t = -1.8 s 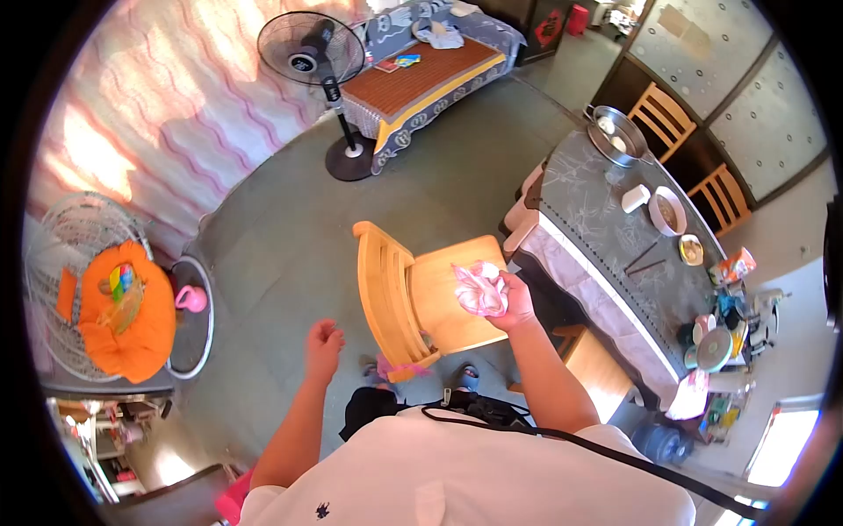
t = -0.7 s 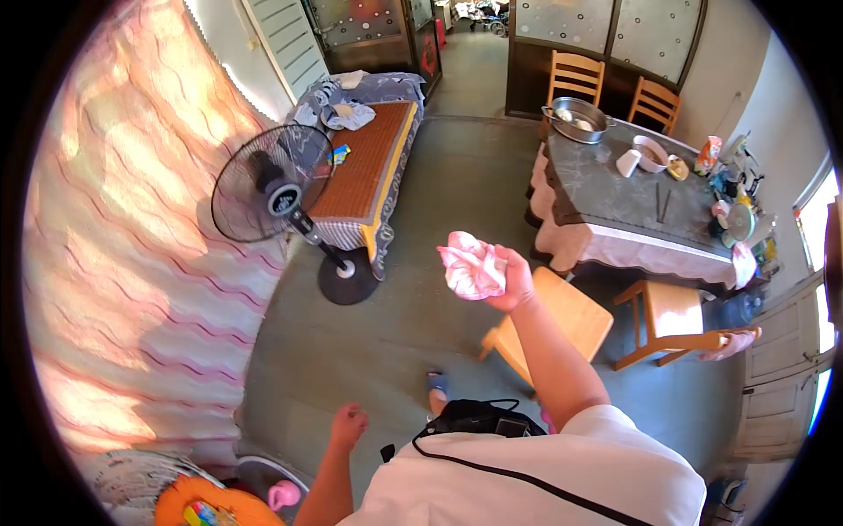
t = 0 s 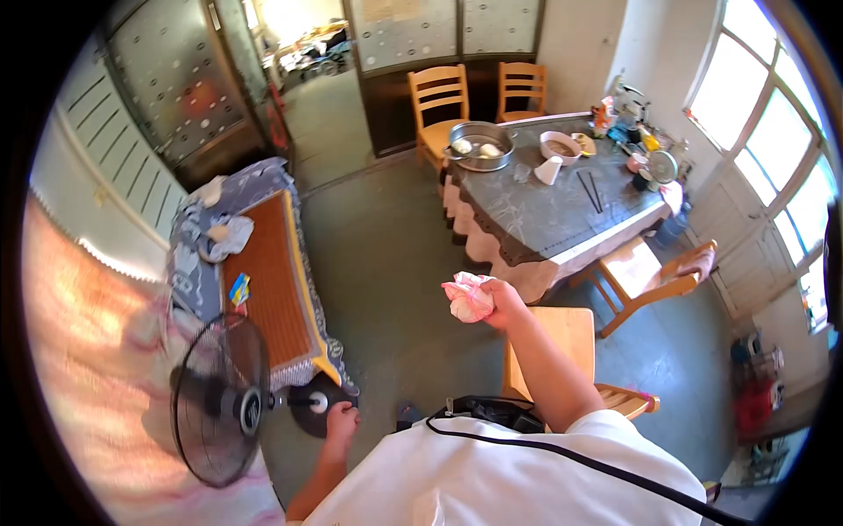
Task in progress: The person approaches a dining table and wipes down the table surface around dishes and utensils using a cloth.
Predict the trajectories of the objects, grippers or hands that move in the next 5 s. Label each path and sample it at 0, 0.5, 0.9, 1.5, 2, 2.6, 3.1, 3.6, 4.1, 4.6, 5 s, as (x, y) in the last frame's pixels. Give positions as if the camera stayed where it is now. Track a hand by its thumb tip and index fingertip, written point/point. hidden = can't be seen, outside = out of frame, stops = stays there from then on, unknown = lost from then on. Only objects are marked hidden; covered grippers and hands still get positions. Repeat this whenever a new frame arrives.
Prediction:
pink and white cloth: (469, 297) (535, 221) (542, 223) (535, 203) (485, 192) (503, 193) stops
small clear glass cup: (522, 172) (522, 172) (522, 172) (522, 172) (522, 172) (522, 172) (523, 172) (554, 197) (564, 204) (575, 210) (604, 195)
left hand: (356, 410)/(353, 405) (381, 294)/(379, 291) (401, 236)/(398, 235) (442, 158)/(439, 164) (454, 147)/(453, 156) (454, 149)/(453, 159) (452, 146)/(452, 157) (451, 147)/(447, 156) (449, 151)/(444, 160) (447, 151)/(443, 161) (439, 149)/(435, 162)
right hand: (479, 284)/(463, 276) (546, 210)/(543, 204) (534, 218)/(547, 211) (519, 191)/(538, 190) (474, 180)/(495, 179) (493, 181)/(511, 180) (516, 177)/(521, 184) (548, 200)/(546, 208) (559, 211)/(562, 219) (570, 214)/(567, 220) (603, 197)/(601, 203)

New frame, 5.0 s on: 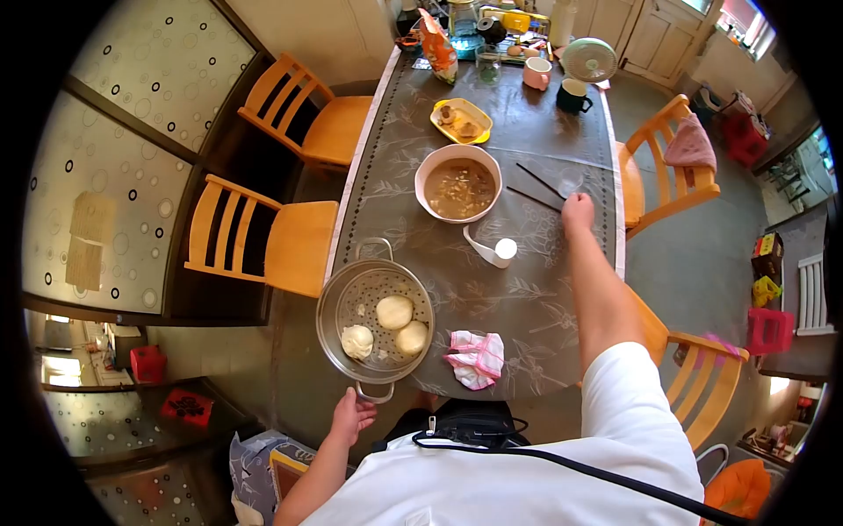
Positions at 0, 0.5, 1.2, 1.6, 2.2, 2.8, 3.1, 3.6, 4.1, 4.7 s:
pink and white cloth: (476, 359) (476, 359) (476, 359) (476, 359) (490, 318) (462, 303) (525, 259) (554, 326) (558, 375) (464, 383)
metal steamer pot with buns: (374, 321) (374, 321) (374, 319) (375, 317) (375, 319) (376, 320) (376, 318) (392, 320) (520, 314) (523, 301)
white paper roll: (499, 251) (499, 251) (565, 240) (584, 253) (593, 257) stops
left hand: (350, 388)/(365, 396) (350, 384)/(362, 390) (354, 368)/(366, 374) (359, 364)/(371, 371) (359, 365)/(374, 373) (361, 366)/(376, 371) (363, 366)/(376, 372) (370, 371)/(379, 377) (474, 354)/(480, 365) (477, 346)/(478, 356)
right hand: (573, 195)/(571, 199) (566, 199)/(575, 189) (555, 246)/(573, 239) (580, 261)/(602, 246) (479, 338)/(490, 310) (456, 322)/(457, 294) (502, 277)/(514, 253) (544, 344)/(559, 322) (537, 386)/(550, 366) (462, 400)/(465, 378)

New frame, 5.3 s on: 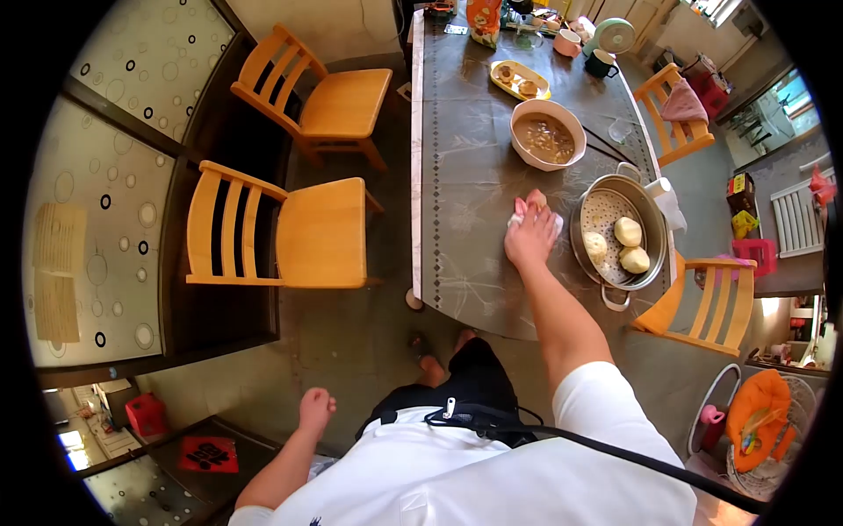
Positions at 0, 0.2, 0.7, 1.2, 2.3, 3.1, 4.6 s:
pink and white cloth: (532, 218) (477, 201) (513, 255) (472, 160) (467, 223) (523, 242) (510, 109)
left hand: (327, 390)/(330, 391) (325, 390)/(327, 389) (345, 296)/(346, 292) (370, 202)/(373, 200) (435, 105)/(438, 104) (442, 56)/(447, 51) (441, 57)/(443, 55)
right hand: (513, 225)/(533, 203) (461, 216)/(475, 192) (494, 268)/(512, 241) (455, 162)/(473, 144) (439, 196)/(474, 199) (489, 218)/(514, 224) (482, 95)/(506, 98)

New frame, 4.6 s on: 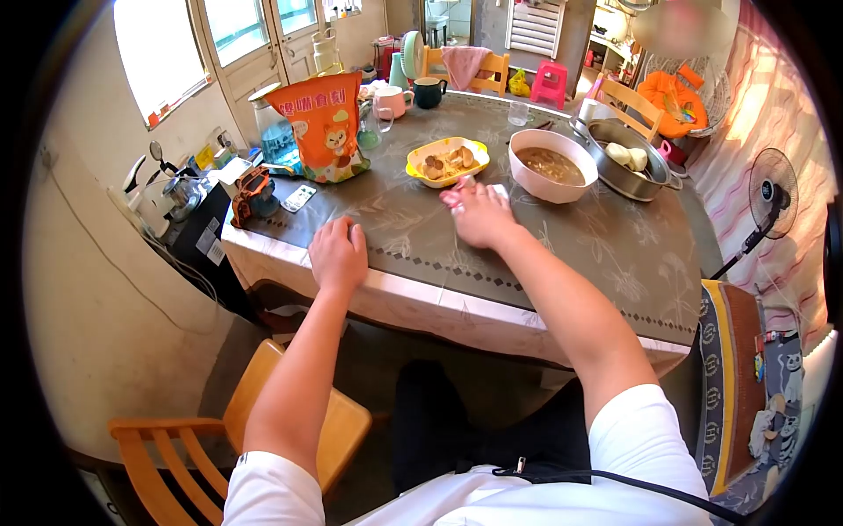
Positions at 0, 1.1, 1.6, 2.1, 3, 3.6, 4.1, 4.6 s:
pink and white cloth: (472, 196) (421, 172) (375, 194) (432, 221) (570, 268) (688, 305) (645, 233) (609, 244)
yellow dish with food: (448, 160) (441, 137) stops
right hand: (458, 208)/(468, 186) (409, 183)/(422, 164) (365, 216)/(366, 193) (424, 238)/(429, 211) (556, 286)/(564, 265) (671, 316)/(680, 299) (630, 234)/(637, 221) (604, 260)/(598, 246)

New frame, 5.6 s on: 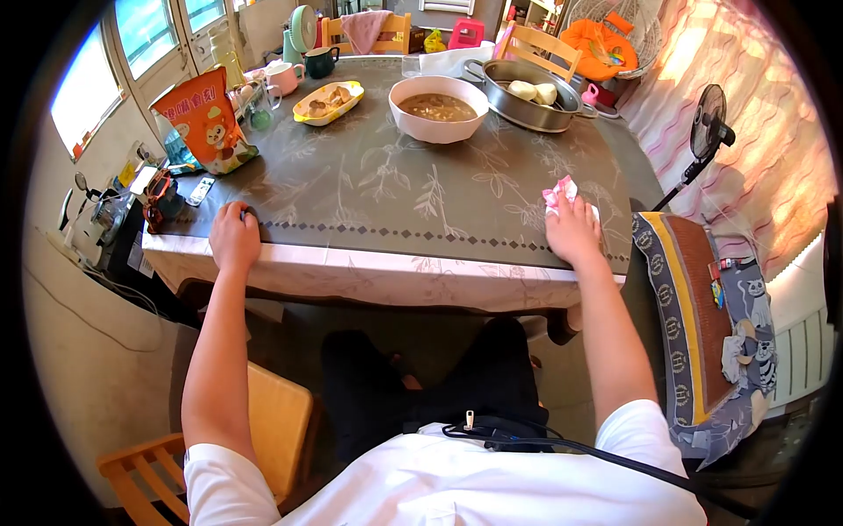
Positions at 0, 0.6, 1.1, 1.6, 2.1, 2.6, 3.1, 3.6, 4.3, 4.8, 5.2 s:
pink and white cloth: (565, 199) (455, 222) (373, 215) (309, 226) (189, 228) (208, 222) (179, 240) (197, 246) (191, 237) (200, 220) (223, 195)
left hand: (244, 214)/(243, 208) (243, 214)/(242, 209) (246, 214)/(243, 207) (314, 209)/(308, 186) (236, 212)/(226, 198) (261, 210)/(253, 198) (217, 227)/(210, 216) (229, 240)/(221, 224) (235, 223)/(229, 214) (228, 216)/(227, 201) (249, 186)/(240, 183)
right hand: (550, 212)/(561, 191) (454, 246)/(452, 216) (373, 249)/(386, 203) (404, 208)/(408, 180) (417, 219)/(422, 199) stops

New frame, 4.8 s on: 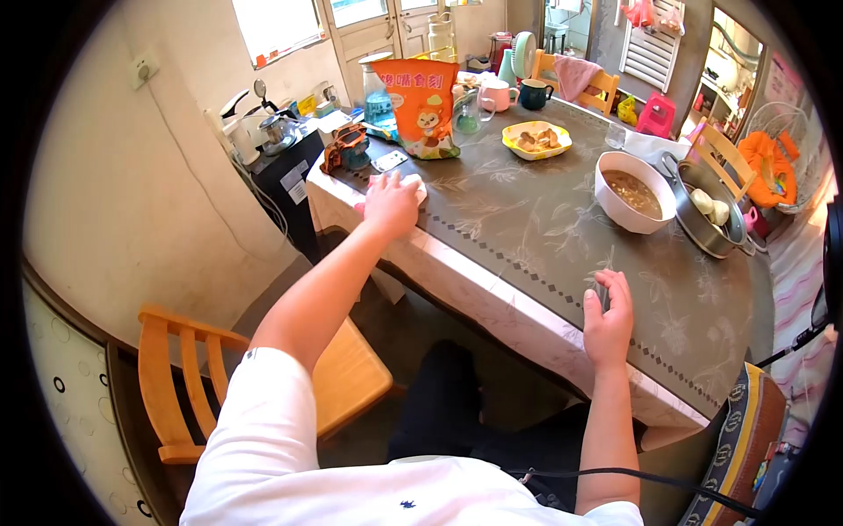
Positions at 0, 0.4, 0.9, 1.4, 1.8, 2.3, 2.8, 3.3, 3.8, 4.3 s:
pink and white cloth: (394, 192) (422, 181) (417, 169) (427, 167) (427, 167) (427, 164) (487, 155) (521, 168) (508, 196) (603, 273)
orange snack bag: (421, 109) (421, 109) (421, 109) (427, 98) (436, 89) stops
left hand: (412, 198)/(415, 184) (441, 182)/(432, 173) (434, 177)/(425, 175) (439, 147)/(393, 129) (453, 133)/(400, 128) (440, 182)/(420, 162) (509, 172)/(494, 152) (544, 195)/(531, 171) (511, 224)/(507, 196) (581, 308)/(586, 273)

